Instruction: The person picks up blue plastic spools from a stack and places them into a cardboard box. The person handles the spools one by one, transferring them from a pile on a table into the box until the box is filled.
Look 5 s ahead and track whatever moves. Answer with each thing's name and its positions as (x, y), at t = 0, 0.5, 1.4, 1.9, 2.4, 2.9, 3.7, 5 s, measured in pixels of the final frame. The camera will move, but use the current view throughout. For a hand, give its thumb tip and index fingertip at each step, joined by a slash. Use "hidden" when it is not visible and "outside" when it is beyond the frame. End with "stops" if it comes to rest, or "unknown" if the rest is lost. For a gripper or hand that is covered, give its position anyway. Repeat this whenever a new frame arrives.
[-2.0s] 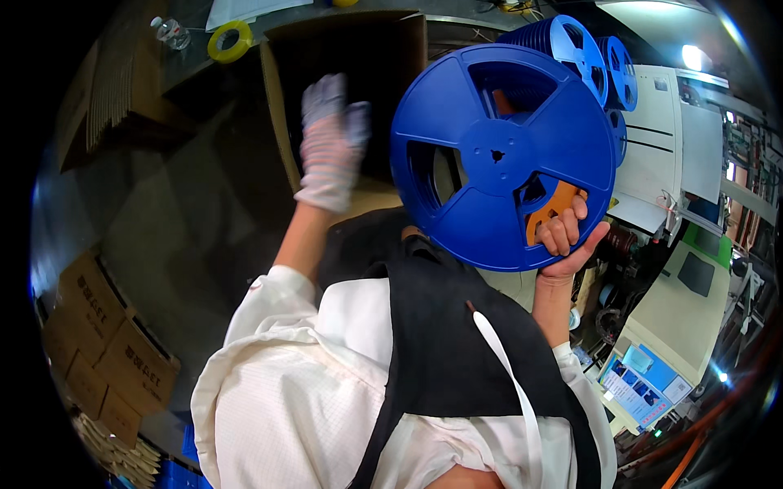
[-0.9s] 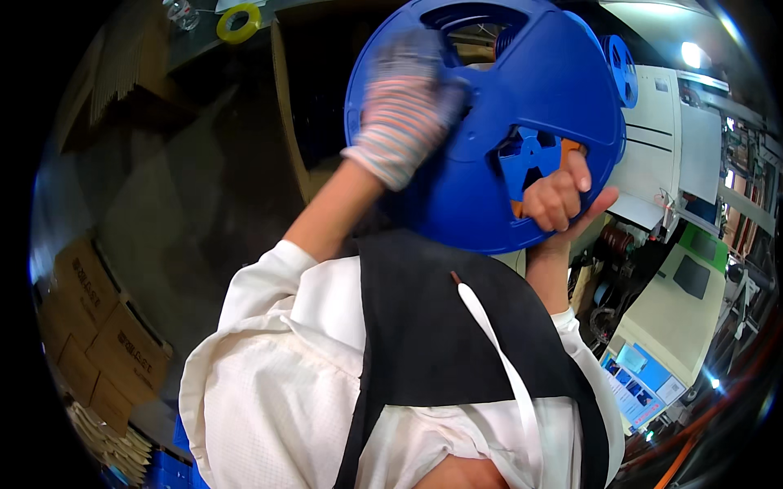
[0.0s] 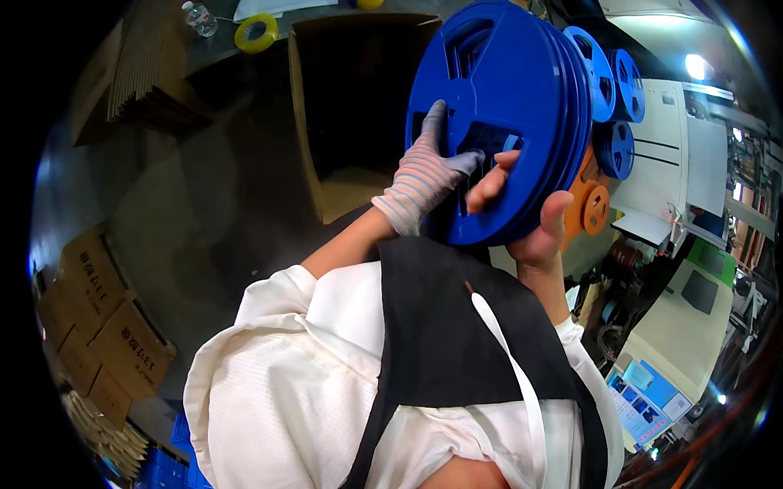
blue plastic spool: (483, 125) (361, 118) (413, 127) (425, 133) (454, 136) (452, 159) (474, 93) (442, 87)
blue plastic spool: (544, 141) (545, 146) (512, 164) (518, 162) (549, 134) (517, 153) (501, 154) (490, 153)
left hand: (477, 151)/(436, 106) (330, 142)/(416, 125) (370, 108)/(450, 124) (374, 111)/(440, 121) (307, 63)/(299, 42) (465, 51)/(459, 45) (382, 127)/(399, 126) (416, 142)/(421, 125)
right hand: (581, 196)/(505, 147) (563, 165)/(547, 136) (535, 166)/(514, 158) (532, 176)/(516, 169) (560, 178)/(529, 154) (542, 172)/(517, 170) (557, 146)/(537, 139) (531, 146)/(514, 139)

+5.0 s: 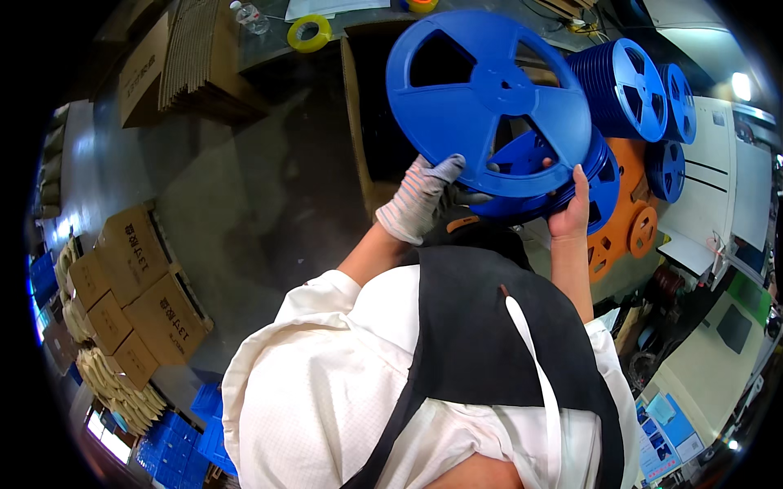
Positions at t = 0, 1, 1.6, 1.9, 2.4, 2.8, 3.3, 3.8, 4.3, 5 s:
blue plastic spool: (492, 100) (356, 123) (362, 110) hidden hidden hidden hidden hidden hidden hidden
blue plastic spool: (538, 169) (396, 129) (397, 123) (425, 118) (472, 137) (539, 126) (410, 103) (391, 94) (411, 108) (471, 85)
blue plastic spool: hidden hidden hidden hidden hidden hidden (528, 114) (549, 140) (537, 136) (528, 129)
left hand: (463, 156)/(469, 137) (360, 180)/(344, 156) (380, 145)/(354, 130) (373, 170)/(351, 157) (527, 155)/(522, 101) (397, 114)/(378, 90) (434, 123)/(447, 101) (354, 128)/(427, 94) (374, 114)/(456, 97) (469, 187)/(469, 164)
right hand: (579, 164)/(562, 156) (414, 119)/(410, 126) (411, 114)/(410, 118) (468, 114)/(454, 121) (607, 181)/(579, 170) (655, 203)/(631, 175) (574, 156)/(540, 119) (561, 152)/(560, 145) (572, 131)/(542, 109) (563, 134)/(563, 109)

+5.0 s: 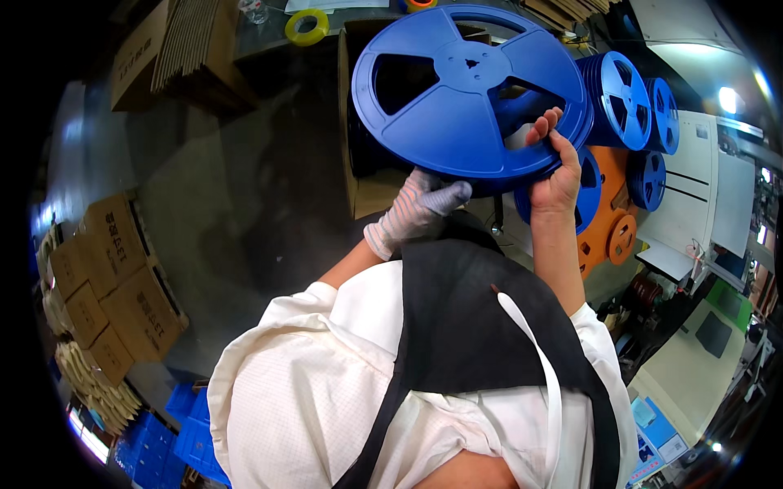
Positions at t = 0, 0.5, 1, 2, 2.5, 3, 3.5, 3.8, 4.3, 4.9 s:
blue plastic spool: (470, 83) (478, 89) (491, 102) (358, 192) (433, 128) (394, 171) (381, 174) (381, 176) (351, 163) (348, 166)
blue plastic spool: (520, 128) (518, 139) (538, 132) (575, 120) (584, 101) (612, 97) (559, 115) (557, 115) (539, 136) (526, 170)
left hand: (463, 179)/(462, 158) (418, 138)/(437, 141) (372, 93)/(391, 77) (427, 115)/(438, 92) (573, 123)/(577, 50) (521, 192)/(557, 129) (461, 87)/(465, 80) (445, 76)/(448, 77) (444, 85)/(449, 82) (427, 116)/(442, 117)
right hand: (554, 134)/(555, 112) (555, 145)/(556, 122) (579, 165)/(569, 144) (658, 216)/(644, 170) (676, 229)/(659, 156) (710, 205)/(701, 151) (682, 165)/(666, 143) (660, 164)/(648, 145) (639, 171)/(627, 155) (626, 194)/(613, 179)

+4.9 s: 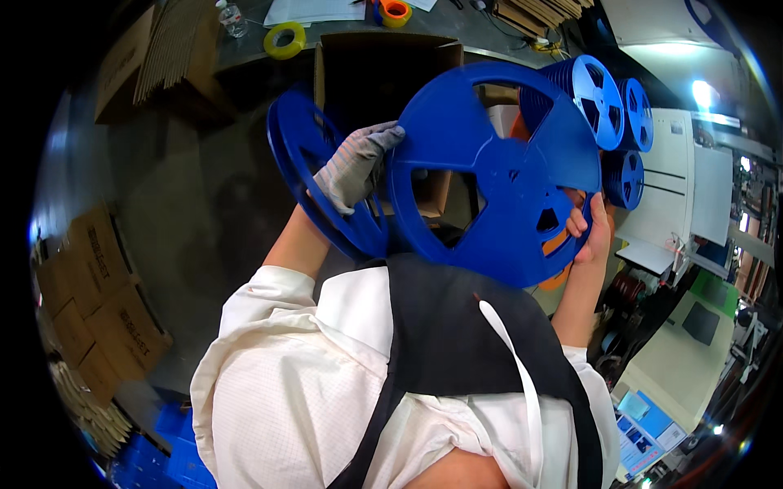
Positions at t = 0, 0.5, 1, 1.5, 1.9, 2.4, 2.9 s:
blue plastic spool: (325, 177) (320, 201) (310, 191) (309, 165) (397, 128) (490, 103) (479, 90)
blue plastic spool: (499, 175) (482, 129) (375, 133) (345, 141) (420, 111) (497, 99) (483, 85)
left hand: (401, 127)/(415, 127) (375, 127)/(397, 117) (346, 125)/(386, 117) (326, 112)/(336, 104) (416, 102)/(420, 102) (405, 157)/(402, 148) (424, 149)/(431, 147)
right hand: (600, 193)/(586, 180) (583, 150)/(567, 142) (493, 151)/(489, 148) (365, 227)/(364, 148) (445, 143)/(439, 127) (519, 130)/(523, 122) (506, 117)/(515, 107)

